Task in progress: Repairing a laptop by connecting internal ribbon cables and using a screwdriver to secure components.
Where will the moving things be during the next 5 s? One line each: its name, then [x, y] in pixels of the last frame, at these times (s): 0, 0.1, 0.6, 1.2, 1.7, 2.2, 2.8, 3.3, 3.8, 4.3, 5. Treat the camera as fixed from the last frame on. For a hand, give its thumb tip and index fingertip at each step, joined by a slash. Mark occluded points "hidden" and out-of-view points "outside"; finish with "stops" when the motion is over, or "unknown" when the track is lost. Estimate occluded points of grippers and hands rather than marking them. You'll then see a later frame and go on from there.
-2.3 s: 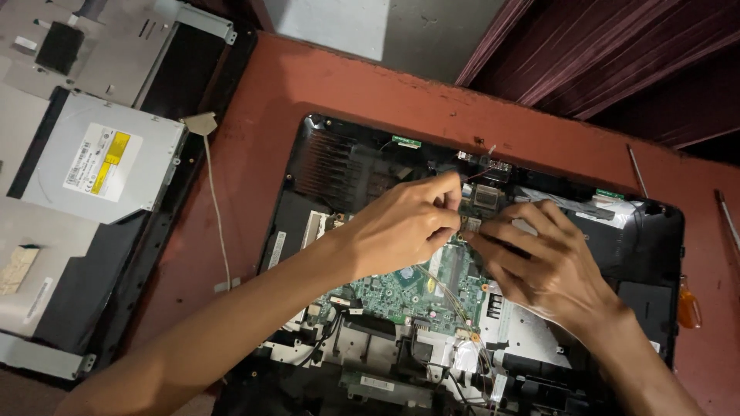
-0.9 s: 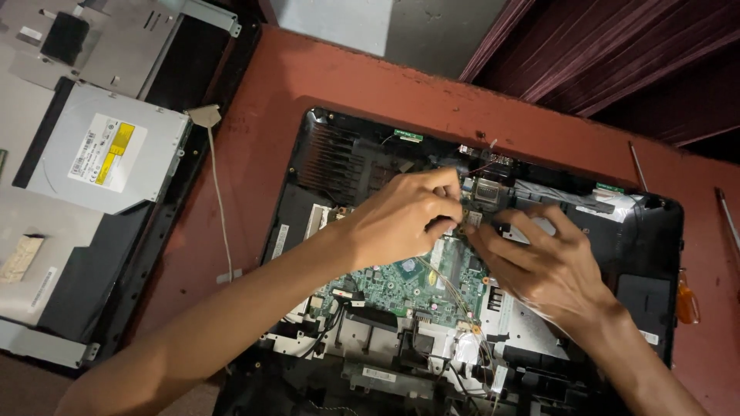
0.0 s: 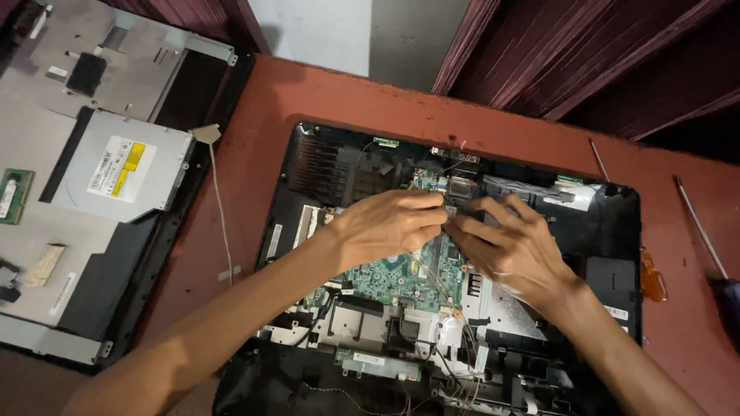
thin black antenna wire with gold connector: [446, 214] [447, 214] [442, 211] [445, 212] [443, 210] [441, 209] [444, 197] [444, 199] stops
left hand: [416, 212]/[426, 220] [417, 212]/[429, 221] [428, 213]/[434, 216] [418, 204]/[438, 199] [416, 206]/[432, 203] [423, 214]/[432, 210] [427, 205]/[438, 201] [433, 199]/[430, 202] [426, 201]/[437, 200] [423, 208]/[426, 216] [392, 218]/[423, 205]
right hand: [458, 235]/[454, 235] [459, 234]/[455, 237] [461, 227]/[462, 231] [453, 225]/[456, 231] [449, 225]/[453, 230] [447, 223]/[456, 229] [460, 211]/[451, 201] [456, 213]/[446, 204] [458, 214]/[449, 213] [461, 214]/[450, 213] [464, 217]/[452, 211]

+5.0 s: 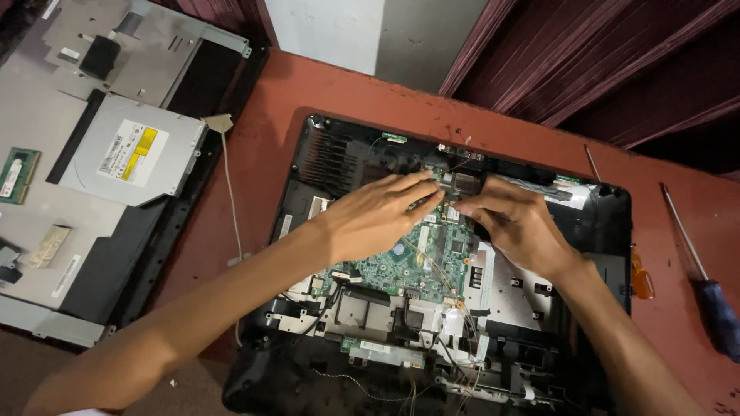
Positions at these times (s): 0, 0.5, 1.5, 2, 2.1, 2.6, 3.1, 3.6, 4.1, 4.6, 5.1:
left hand: [399, 215]/[429, 203] [398, 219]/[433, 201] [412, 221]/[442, 204] [444, 197]/[453, 202] [445, 200]/[454, 207] [439, 211]/[442, 212] [430, 219]/[442, 206] [436, 221]/[443, 210] [434, 218]/[438, 213] [431, 218]/[440, 210] [426, 223]/[441, 218]
right hand: [467, 216]/[456, 211] [462, 212]/[457, 211] [475, 209]/[461, 212] [485, 211]/[475, 209] [484, 219]/[474, 217] [476, 232]/[462, 231] [472, 241]/[463, 237] [469, 249]/[463, 247] [465, 235]/[459, 228] stops

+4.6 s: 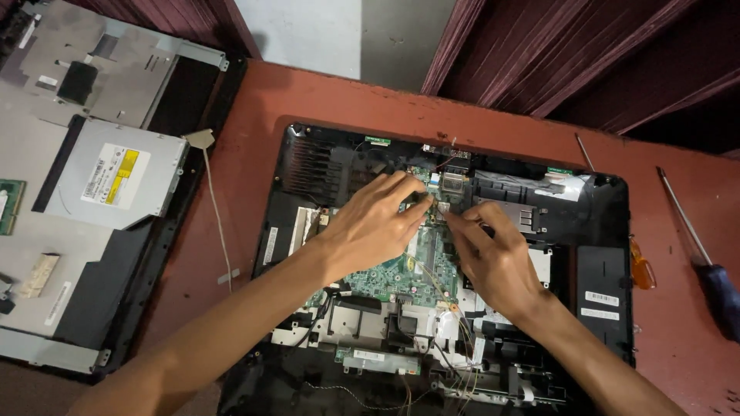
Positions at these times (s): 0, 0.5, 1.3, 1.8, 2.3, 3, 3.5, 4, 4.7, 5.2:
thin black antenna wire with gold connector: [434, 205] [437, 208] [442, 212] [430, 205] [432, 222] [430, 217] [430, 221] [430, 222] [435, 219] [426, 219]
left hand: [418, 214]/[427, 206] [414, 220]/[429, 214] [413, 205]/[432, 204] [415, 205]/[426, 205] [403, 241]/[417, 233] [405, 238]/[420, 225] [406, 242]/[419, 229] [405, 241]/[409, 232] [403, 246]/[385, 251] [407, 241]/[414, 223]
right hand: [457, 228]/[446, 219] [456, 227]/[448, 219] [455, 226]/[449, 220] [453, 237]/[445, 231] [452, 238]/[444, 233] [469, 243]/[444, 232] [468, 242]/[444, 235] [464, 241]/[443, 236] [455, 234]/[437, 232] [457, 235]/[437, 234]

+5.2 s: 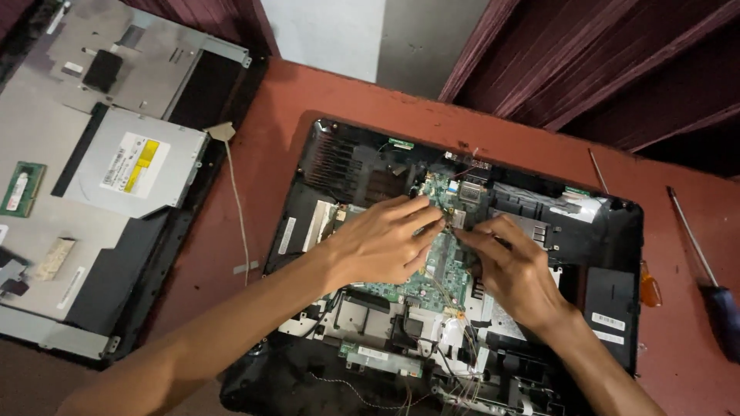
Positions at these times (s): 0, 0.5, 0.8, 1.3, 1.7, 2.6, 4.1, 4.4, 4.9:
left hand: [428, 245]/[436, 228] [428, 243]/[438, 229] [425, 244]/[435, 235] [425, 239]/[434, 235] [434, 222]/[441, 227] [455, 217]/[471, 148] stops

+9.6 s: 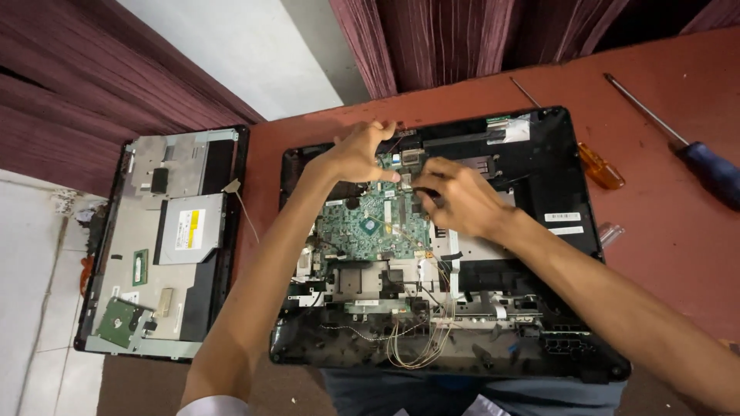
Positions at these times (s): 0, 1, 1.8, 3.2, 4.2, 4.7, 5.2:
left hand: [402, 178]/[394, 122] [391, 175]/[387, 176] stops
right hand: [420, 198]/[420, 193] [415, 193]/[406, 187] [401, 185]/[393, 182] [419, 190]/[402, 186] [394, 182]/[408, 184] [394, 181]/[398, 181] [708, 61]/[687, 58]

